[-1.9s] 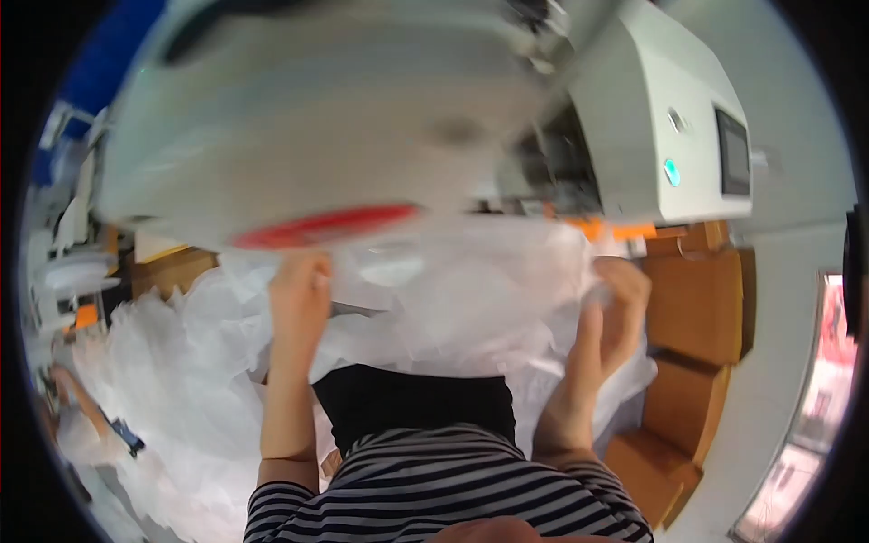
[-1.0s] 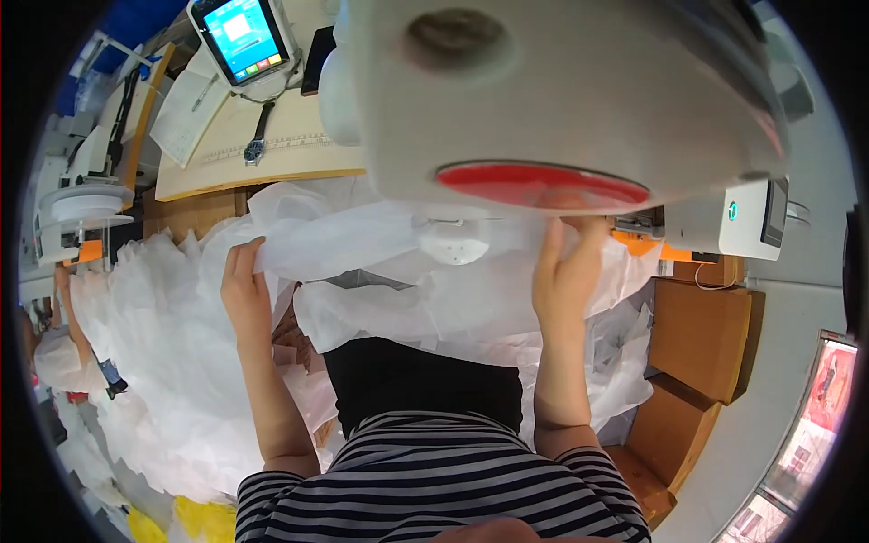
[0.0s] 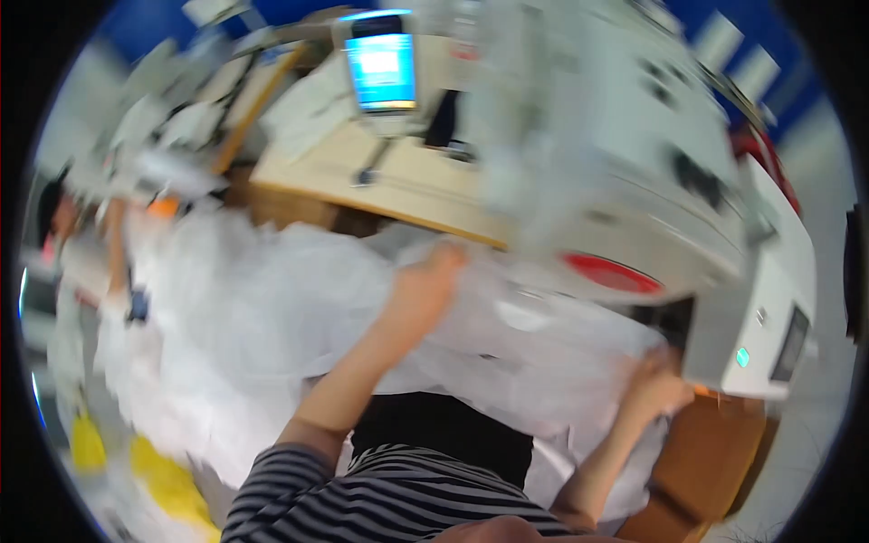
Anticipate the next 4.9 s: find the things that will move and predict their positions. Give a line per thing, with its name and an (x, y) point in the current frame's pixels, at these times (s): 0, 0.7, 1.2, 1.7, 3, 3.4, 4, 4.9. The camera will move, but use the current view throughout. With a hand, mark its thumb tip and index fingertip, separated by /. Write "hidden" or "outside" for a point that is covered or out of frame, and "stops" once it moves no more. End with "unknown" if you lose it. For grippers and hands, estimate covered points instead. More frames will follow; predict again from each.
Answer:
white sheer fabric piece: (516, 346) (449, 317) (460, 319) (515, 355) (490, 294) (463, 319) (603, 460) hidden
white sheer fabric piece: hidden hidden hidden hidden (183, 276) (190, 307) (357, 273) (400, 340)
left hand: (448, 268)/(455, 259) (408, 272)/(412, 264) (323, 287)/(328, 262) (394, 278)/(409, 261) (123, 265)/(115, 261) (274, 330)/(268, 318) (517, 372)/(508, 364) (359, 433)/(361, 428)
right hand: (660, 347)/(663, 362) (643, 316)/(646, 315) (576, 314)/(592, 303) (635, 369)/(623, 376) (692, 346)/(701, 350) (402, 334)/(403, 333) (652, 465)/(657, 455) (534, 322)/(544, 314)

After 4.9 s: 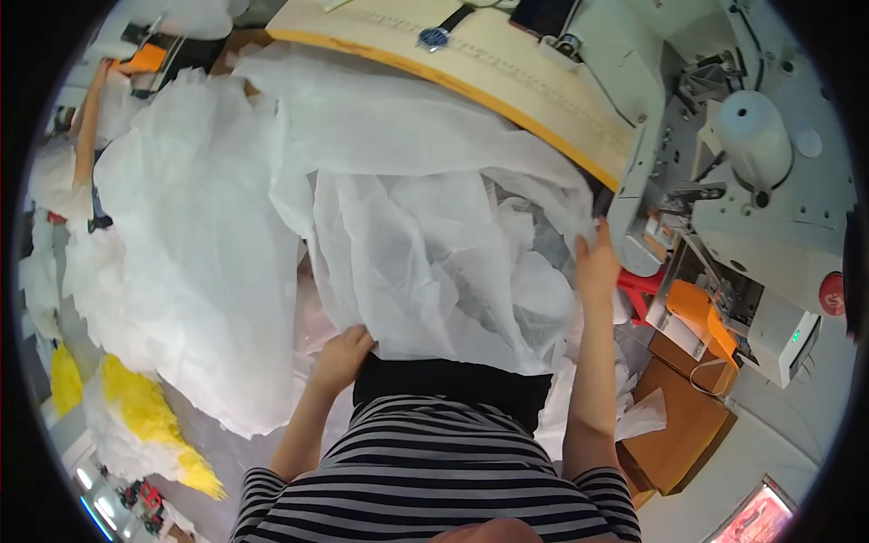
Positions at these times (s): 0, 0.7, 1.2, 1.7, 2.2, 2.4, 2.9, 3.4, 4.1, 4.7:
white sheer fabric piece: (428, 238) (477, 252) (561, 256) (524, 269) (495, 234) (518, 233) (631, 297) (597, 280) (531, 250) (597, 257)
left hand: (363, 350)/(366, 344) (423, 263)/(431, 241) (514, 159)/(520, 158) (502, 245)/(472, 230) (378, 131)/(405, 104) (359, 135)/(384, 110) (558, 200)/(589, 197) (565, 189)/(573, 169) (406, 163)/(410, 148) (415, 133)/(450, 114)
right hand: (582, 243)/(591, 236) (590, 296)/(599, 285) (664, 262)/(673, 250) (682, 252)/(702, 248) (671, 264)/(700, 264) (652, 252)/(679, 241) (703, 323)/(701, 326) (723, 316)/(733, 321) (678, 268)/(690, 266) (667, 286)/(687, 280)

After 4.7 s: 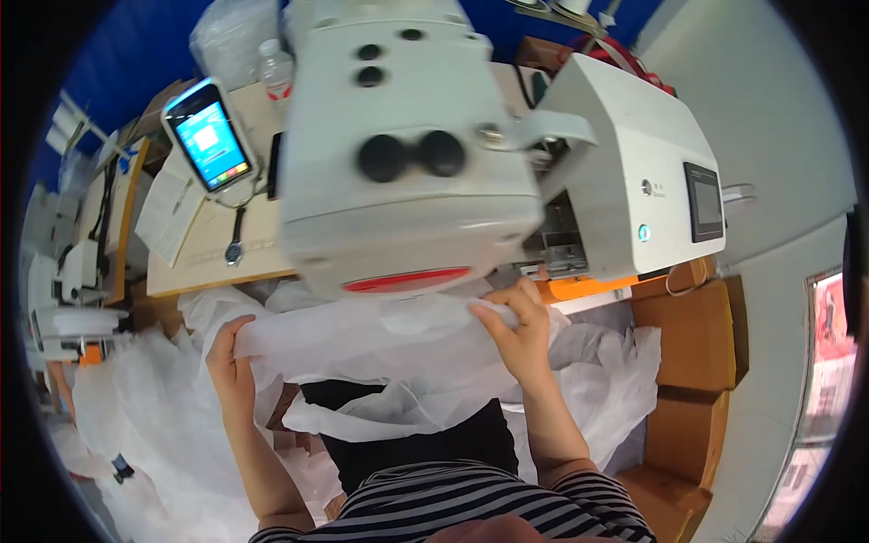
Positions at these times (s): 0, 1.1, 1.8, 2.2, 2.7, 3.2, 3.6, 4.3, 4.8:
white sheer fabric piece: (387, 346) (313, 371) (335, 358) (385, 348) (410, 344) (352, 340) (351, 314) (375, 391) (529, 409)
white sheer fabric piece: hidden hidden hidden hidden hidden hidden hidden (250, 348) (310, 329)
left hand: (239, 349)/(248, 325) (312, 343)/(300, 340) (253, 371)/(250, 353) (248, 336)/(256, 313) (326, 315)/(329, 305) (244, 465)/(210, 460) (124, 444)/(109, 456) (406, 440)/(395, 410) (242, 324)/(243, 323)
right hand: (479, 311)/(496, 289) (528, 248)/(542, 245) (477, 285)/(477, 263) (497, 315)/(506, 314) (563, 284)/(570, 290) (578, 257)/(589, 247) (594, 244)/(610, 246) (562, 359)/(576, 354) (445, 366)/(434, 348)

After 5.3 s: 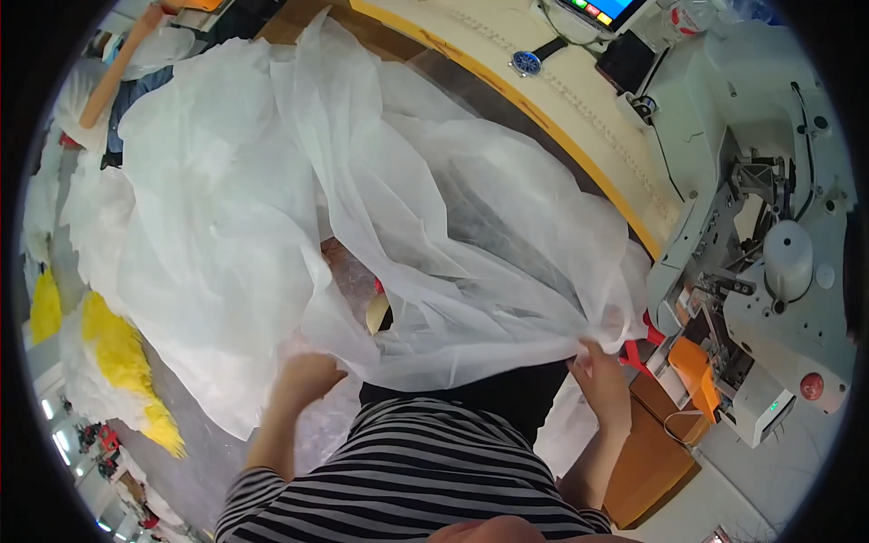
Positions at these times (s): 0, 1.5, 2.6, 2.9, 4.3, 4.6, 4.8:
white sheer fabric piece: (462, 244) (602, 315) (536, 249) (614, 287) (515, 250) (531, 267) (539, 286)
left hand: (350, 363)/(342, 359) (596, 263)/(610, 261) (449, 135)/(481, 119) (452, 115)/(506, 102) (523, 306)/(517, 286) (510, 297)/(505, 276) (532, 320)/(530, 297)
right hand: (579, 357)/(584, 342) (672, 333)/(679, 316) (688, 323)/(710, 323) (685, 325)/(699, 314) (712, 320)/(715, 325) (703, 332)/(708, 328) (691, 327)/(695, 326)

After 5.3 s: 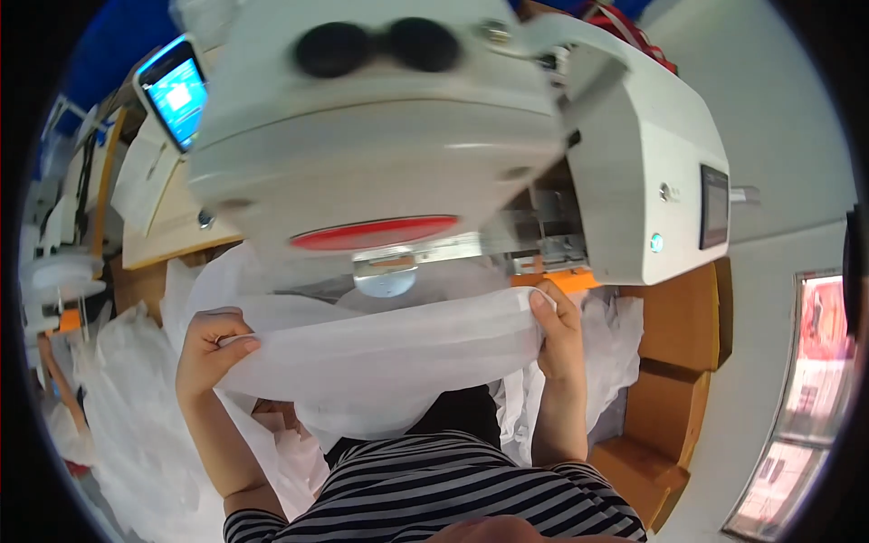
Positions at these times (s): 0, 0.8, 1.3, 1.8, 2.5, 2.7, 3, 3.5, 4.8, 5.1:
white sheer fabric piece: (387, 353) (348, 348) (326, 352) (316, 333) (368, 331) (347, 320) (329, 303) (392, 313) hidden hidden
white sheer fabric piece: hidden hidden hidden hidden hidden hidden hidden (153, 390) (244, 351) (258, 357)
left hand: (261, 349)/(250, 346) (281, 307)/(264, 310) (249, 347)/(244, 344) (165, 354)/(159, 336) (258, 302)/(257, 307) (272, 270)/(270, 262) (159, 442)/(132, 469) (246, 341)/(234, 318) (329, 420)/(315, 383) (339, 455)/(329, 438)
right hand: (535, 295)/(532, 297) (573, 260)/(592, 256) (486, 242)/(493, 221) (457, 262)/(465, 242) (560, 260)/(563, 265) (570, 241)/(578, 246) (567, 220)/(580, 226) (573, 275)/(574, 262) (302, 396)/(296, 390) (337, 365)/(333, 359)

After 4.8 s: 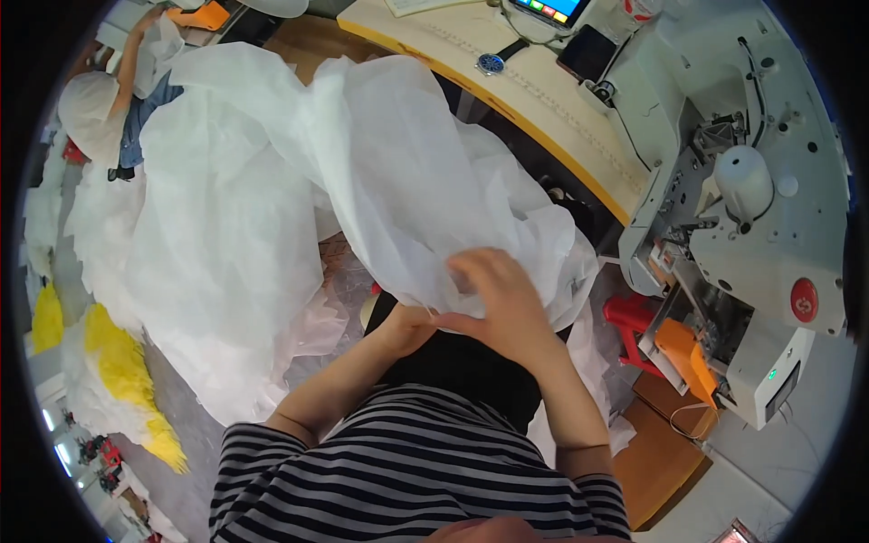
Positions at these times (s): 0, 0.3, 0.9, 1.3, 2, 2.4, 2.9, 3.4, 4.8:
white sheer fabric piece: (414, 190) (450, 211) (567, 250) (556, 240) (533, 222) (534, 221) (614, 310) (532, 245) (603, 283)
left hand: (439, 320)/(457, 278) (406, 358)/(405, 334) (559, 307)/(562, 284) (521, 155)/(536, 154) (395, 130)/(407, 123) (347, 105)/(365, 72) (498, 161)/(536, 164) (509, 148)/(527, 136) (463, 111)/(479, 102)
right hand: (461, 283)/(462, 273) (527, 286)/(534, 278) (653, 300)/(670, 289) (647, 288)/(665, 271) (656, 288)/(679, 277) (649, 274)/(669, 268) (685, 361)/(683, 361) (698, 341)/(701, 347) (692, 340)/(682, 341)

